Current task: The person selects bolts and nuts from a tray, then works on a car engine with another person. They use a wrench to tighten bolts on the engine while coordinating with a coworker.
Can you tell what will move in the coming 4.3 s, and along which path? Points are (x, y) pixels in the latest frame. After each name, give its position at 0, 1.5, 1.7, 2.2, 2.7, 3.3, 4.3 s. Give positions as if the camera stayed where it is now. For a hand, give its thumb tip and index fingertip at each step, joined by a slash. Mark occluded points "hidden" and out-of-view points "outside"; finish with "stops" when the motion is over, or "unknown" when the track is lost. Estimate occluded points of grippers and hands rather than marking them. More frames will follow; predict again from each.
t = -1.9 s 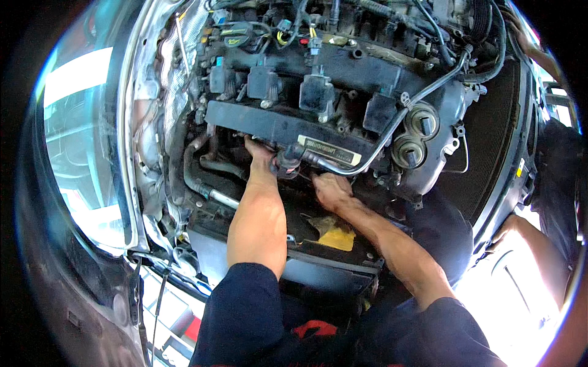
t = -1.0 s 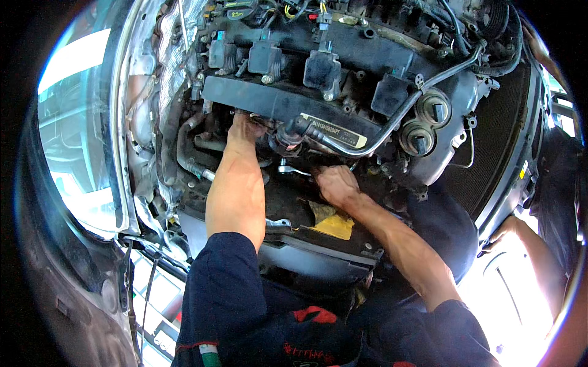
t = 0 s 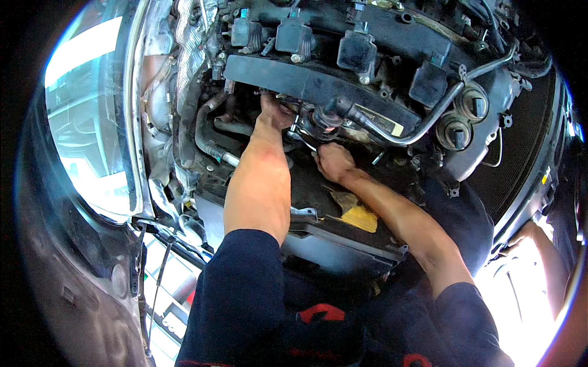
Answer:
small chrome ratchet wrench: (310, 146) (305, 146) (305, 140) (306, 140) (308, 140) (305, 145) (283, 118)
chrome socket extension: (296, 124) (294, 127) (298, 122) (300, 121) (296, 121) (288, 124) (284, 104)
left hand: (268, 79)/(286, 75) (262, 85)/(282, 90) (267, 82)/(283, 88) (270, 81)/(290, 83) (276, 83)/(287, 86) (288, 105)/(290, 105) (281, 94)/(287, 88)
right hand: (316, 156)/(321, 157) (303, 157)/(316, 158) (301, 152)/(314, 149) (300, 147)/(307, 150) (309, 152)/(317, 154) (312, 153)/(313, 147) (297, 141)/(300, 142)

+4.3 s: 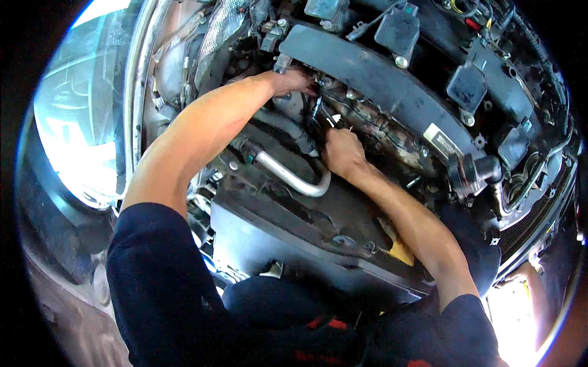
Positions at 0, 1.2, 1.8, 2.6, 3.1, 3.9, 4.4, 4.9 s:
small chrome ratchet wrench: (317, 115) (320, 116) (323, 122) (325, 110) (311, 112) (530, 266) (520, 265) hidden
chrome socket extension: (319, 98) (320, 101) (325, 98) (324, 98) (314, 100) (297, 95) stops
left hand: (319, 86)/(325, 81) (316, 93)/(316, 94) (327, 85)/(326, 93) (328, 87)/(324, 93) (318, 90)/(323, 89) (304, 83)/(312, 86) (303, 83)/(311, 88) (296, 81)/(305, 83)
right hand: (329, 143)/(331, 145) (331, 141)/(334, 131) (331, 130)/(336, 136) (328, 130)/(327, 115) (311, 133)/(314, 136) (521, 280)/(513, 277) (533, 260)/(536, 257) (533, 250)/(536, 252)

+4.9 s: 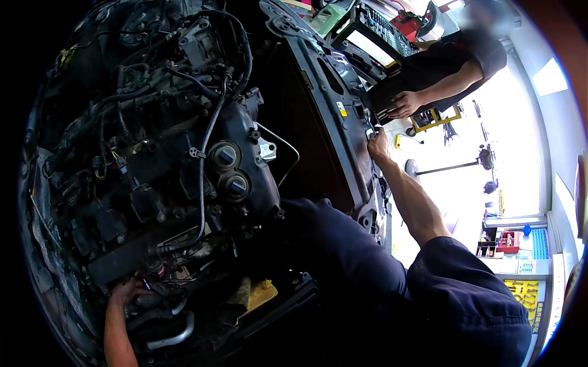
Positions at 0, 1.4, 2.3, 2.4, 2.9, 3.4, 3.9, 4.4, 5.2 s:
ratchet wrench with dark grip: (372, 135) hidden (161, 289) (159, 283) (159, 285) (157, 278) (198, 281) hidden hidden
chrome socket extension: (146, 284) (150, 271) (151, 275) (152, 273) (153, 274) (153, 269) (153, 279) (151, 275) (164, 274)
left hand: (137, 274)/(142, 268) (141, 266)/(147, 272) (143, 266)/(146, 262) (147, 264)/(150, 260) (148, 266)/(154, 262) (152, 266)/(157, 268) (149, 270)/(153, 266) (148, 266)/(153, 265) (153, 263)/(156, 257)
right hand: (372, 134)/(376, 128) (407, 133)/(395, 118) (174, 292)/(176, 290) (174, 289)/(175, 288) (172, 289)/(171, 288) (168, 288)/(166, 286) (211, 279)/(199, 269) (242, 274)/(243, 272) (218, 270)/(223, 264)

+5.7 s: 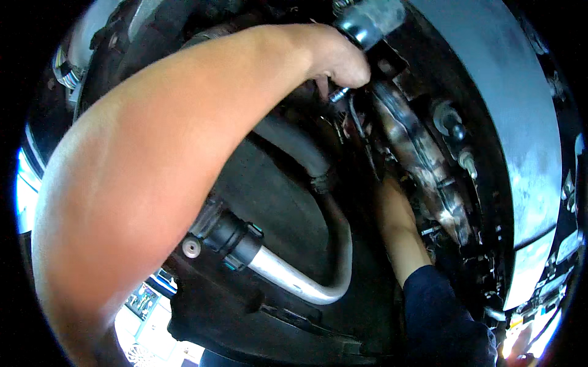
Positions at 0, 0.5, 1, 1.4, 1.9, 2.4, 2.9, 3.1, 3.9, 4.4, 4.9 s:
ratchet wrench with dark grip: hidden hidden (392, 219) (400, 247) (400, 239) (439, 318) (421, 294) (428, 284) (356, 156) (362, 132) (358, 135)
chrome socket extension: (338, 94) (340, 83) (337, 76) (343, 72) (336, 73) (333, 69) (326, 66) (326, 68) (339, 76) (337, 80) (338, 84)
left hand: (353, 75)/(356, 76) (352, 69)/(356, 74) (351, 67)/(353, 75) (355, 55)/(357, 65) (358, 58)/(357, 65) (357, 54)/(355, 57) (350, 49)/(346, 53) (349, 51)/(347, 54) (359, 62)/(362, 67) (357, 67)/(352, 65) (347, 85)/(339, 96)
right hand: (363, 157)/(369, 155) (356, 146)/(361, 144) (386, 191)/(383, 185) (407, 234)/(397, 221) (406, 262)/(412, 238) (445, 307)/(432, 296) (423, 301)/(427, 299) (426, 294)/(430, 288) (344, 163)/(358, 168) (333, 130)/(335, 128) (335, 132)/(333, 127)

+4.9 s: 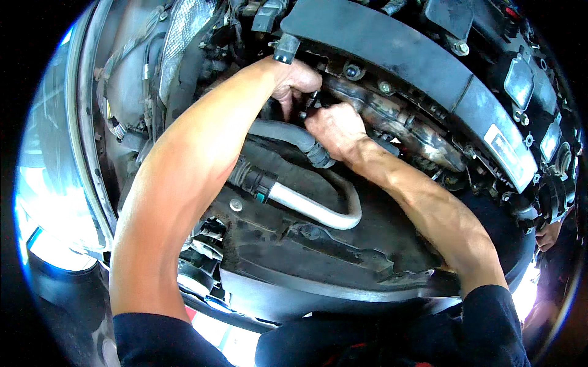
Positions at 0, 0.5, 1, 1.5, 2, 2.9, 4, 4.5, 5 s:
ratchet wrench with dark grip: (342, 128) (336, 115) (332, 130) (347, 138) (346, 135) (370, 171) hidden hidden hidden
left hand: (318, 96)/(318, 107) (323, 100)/(324, 102) (329, 102)/(326, 105) (327, 99)/(325, 101) (331, 100)/(325, 102) (303, 99)/(313, 91) (304, 101)/(318, 94) (301, 108)/(317, 100) (305, 107)/(321, 101)
right hand: (324, 133)/(322, 131) (325, 125)/(319, 108) (339, 142)/(355, 155) (364, 152)/(383, 160) (347, 135)/(354, 153) (363, 150)/(365, 163) (335, 185)/(340, 177) (329, 195)/(315, 185) (315, 184)/(344, 179)

